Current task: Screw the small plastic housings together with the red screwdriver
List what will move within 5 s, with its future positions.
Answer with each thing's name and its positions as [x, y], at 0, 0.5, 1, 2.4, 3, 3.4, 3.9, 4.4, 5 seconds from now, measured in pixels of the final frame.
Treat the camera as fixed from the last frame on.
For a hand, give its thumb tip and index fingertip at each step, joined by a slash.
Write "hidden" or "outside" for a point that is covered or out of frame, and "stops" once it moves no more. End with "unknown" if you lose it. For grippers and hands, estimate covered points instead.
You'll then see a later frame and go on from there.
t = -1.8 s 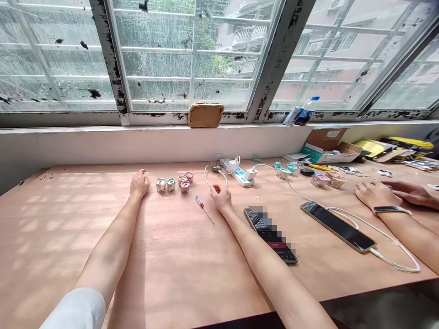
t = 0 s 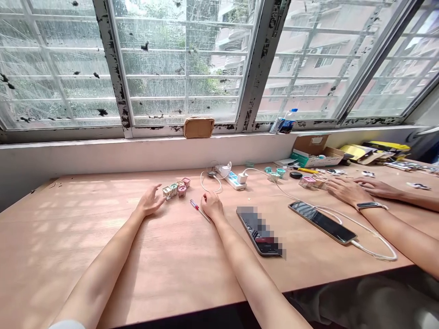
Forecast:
red screwdriver with purple handle: [198, 209] [198, 209] [196, 204] [202, 199] [207, 194] [204, 194] [201, 194] [201, 194] [202, 197]
cream square sharpener top: [167, 190] [168, 192] [171, 193] [181, 196] [182, 199] [181, 196] [182, 197] [182, 199] [182, 201]
clear square plastic housing: [167, 196] [169, 197] [171, 199] [188, 212] stops
left hand: [164, 198]/[162, 185] [166, 200]/[166, 188] [171, 200]/[171, 191] [180, 204]/[181, 193] [181, 208]/[181, 197] [183, 205]/[181, 197] [182, 205]/[185, 195] [182, 205]/[186, 195] [183, 207]/[188, 199]
right hand: [204, 197]/[202, 199] [199, 199]/[198, 202] [191, 206]/[191, 202] [202, 201]/[197, 196] [206, 193]/[207, 191] [206, 192]/[208, 192] [206, 192]/[207, 191] [206, 192]/[207, 191] [204, 196]/[206, 194]

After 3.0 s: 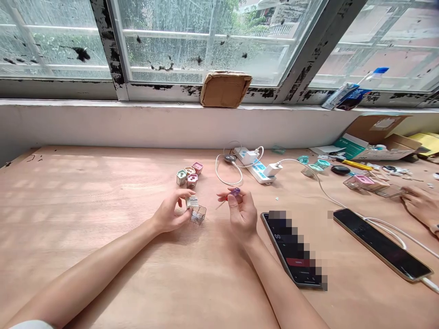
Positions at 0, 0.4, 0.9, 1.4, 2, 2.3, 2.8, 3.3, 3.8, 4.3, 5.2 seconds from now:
red screwdriver with purple handle: [230, 196] [226, 196] [223, 200] [223, 198] [223, 202] [225, 206] stops
cream square sharpener top: [192, 201] [192, 198] [192, 200] [193, 203] [193, 206] [194, 210] [194, 208] stops
left hand: [188, 208]/[191, 195] [192, 206]/[190, 195] [191, 205]/[196, 194] [191, 206]/[198, 195] [192, 209]/[200, 200] [192, 211]/[202, 204] [192, 209]/[201, 201] [192, 209]/[201, 202] [192, 209]/[201, 201] [192, 209]/[201, 201] [189, 207]/[199, 197]
right hand: [229, 195]/[228, 190] [229, 194]/[231, 193] [232, 198]/[232, 195] [231, 197]/[231, 194] [226, 200]/[229, 198] [227, 198]/[230, 206] [229, 202]/[228, 194] stops

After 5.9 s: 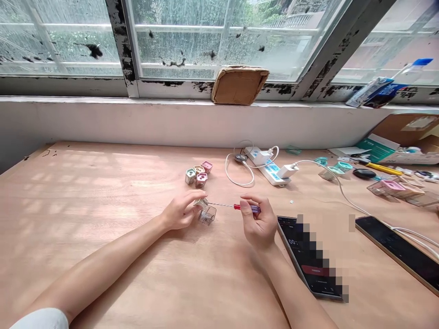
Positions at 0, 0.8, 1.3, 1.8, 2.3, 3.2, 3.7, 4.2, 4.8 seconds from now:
red screwdriver with purple handle: [236, 207] [237, 209] [241, 210] [239, 208] [242, 210] [238, 206] [235, 205] [232, 204] [223, 202]
left hand: [199, 207]/[208, 196] [199, 207]/[209, 197] [201, 209]/[210, 198] [201, 209]/[210, 198] [202, 209]/[209, 197] [203, 210]/[208, 199] [201, 209]/[208, 197] [201, 206]/[205, 195] [201, 201]/[199, 191]
right hand: [241, 202]/[241, 199] [241, 203]/[241, 197] [246, 205]/[247, 199] [246, 204]/[246, 199] [247, 204]/[247, 199] [245, 200]/[245, 198] [240, 201]/[242, 197] [236, 200]/[238, 198] [227, 198]/[223, 200]

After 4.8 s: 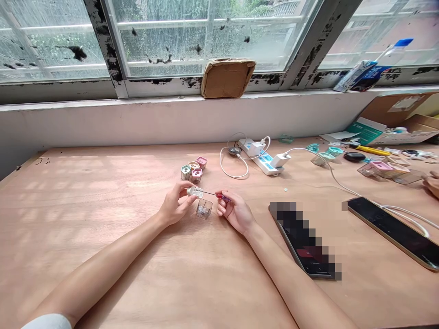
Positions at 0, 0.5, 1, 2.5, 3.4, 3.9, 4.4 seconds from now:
red screwdriver with purple handle: [218, 195] [224, 194] [232, 198] [217, 192] [217, 198] stops
cream square sharpener top: [196, 192] [196, 194] [194, 192] [198, 196] [203, 202] stops
left hand: [195, 196]/[193, 187] [197, 198]/[194, 188] [195, 195]/[193, 186] [199, 202]/[198, 190] [203, 209]/[205, 197] [203, 210]/[206, 199] [200, 208]/[203, 197]
right hand: [222, 191]/[218, 193] [226, 189]/[226, 193] [233, 191]/[233, 193] [220, 195]/[217, 191] [209, 206]/[206, 199] [211, 208]/[211, 204] [211, 207]/[211, 201]

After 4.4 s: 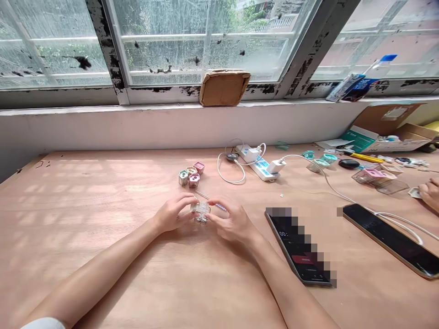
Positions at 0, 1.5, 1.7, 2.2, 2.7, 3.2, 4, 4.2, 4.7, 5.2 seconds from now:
red screwdriver with purple handle: [211, 202] [211, 202] [211, 202] [211, 202] [211, 202] [211, 202] [216, 202] [215, 200] [204, 197] [204, 197]
cream square sharpener top: [201, 208] [201, 208] [201, 207] [202, 209] [200, 209] [180, 186] [163, 172] stops
clear square plastic housing: [202, 218] [199, 215] [199, 215] [199, 214] [197, 214] [180, 192] [171, 184] [169, 182] [164, 178] [164, 178]
green hexagonal sharpener top: [183, 175] [183, 175] [183, 175] [183, 175] [183, 175] [183, 175] [184, 176] [183, 177] [205, 211] [203, 207]
clear hexagonal plastic housing: [183, 181] [183, 181] [183, 181] [183, 181] [183, 181] [183, 181] [184, 182] [183, 182] [203, 217] [201, 211]
left hand: [196, 212]/[199, 201] [198, 211]/[204, 206] [197, 211]/[204, 206] [197, 213]/[206, 211] [199, 219]/[204, 211] [178, 193]/[178, 187] [184, 181]/[186, 173] [184, 183]/[185, 179] [195, 215]/[203, 204] [195, 212]/[201, 201]
right hand: [207, 211]/[207, 206] [210, 206]/[207, 203] [208, 209]/[204, 203] [203, 217]/[198, 206] [201, 219]/[198, 200] [218, 198]/[221, 194] [215, 202]/[214, 202] [215, 201]/[214, 201] [206, 211]/[204, 202] [202, 212]/[199, 199]

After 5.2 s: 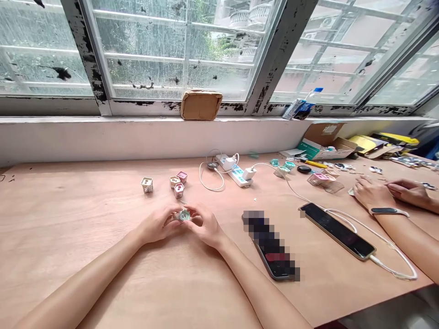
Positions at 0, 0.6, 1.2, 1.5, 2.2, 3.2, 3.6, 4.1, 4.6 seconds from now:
red screwdriver with purple handle: [185, 205] [185, 205] [185, 205] [185, 205] hidden hidden [196, 209] [197, 203] [204, 207]
green hexagonal sharpener top: [185, 215] [183, 215] [185, 214] [186, 212] [191, 207] [184, 209] [171, 205] stops
left hand: [178, 221]/[183, 210] [179, 223]/[182, 213] [178, 222]/[181, 211] [179, 221]/[182, 209] [179, 227]/[179, 215] [187, 213]/[186, 202] [174, 209]/[174, 201] stops
right hand: [185, 220]/[182, 208] [183, 222]/[179, 211] [187, 216]/[185, 208] [190, 213]/[187, 205] [193, 212]/[194, 203] [184, 219]/[189, 210] [202, 212]/[204, 208] [201, 204]/[202, 204] [202, 203]/[204, 199]

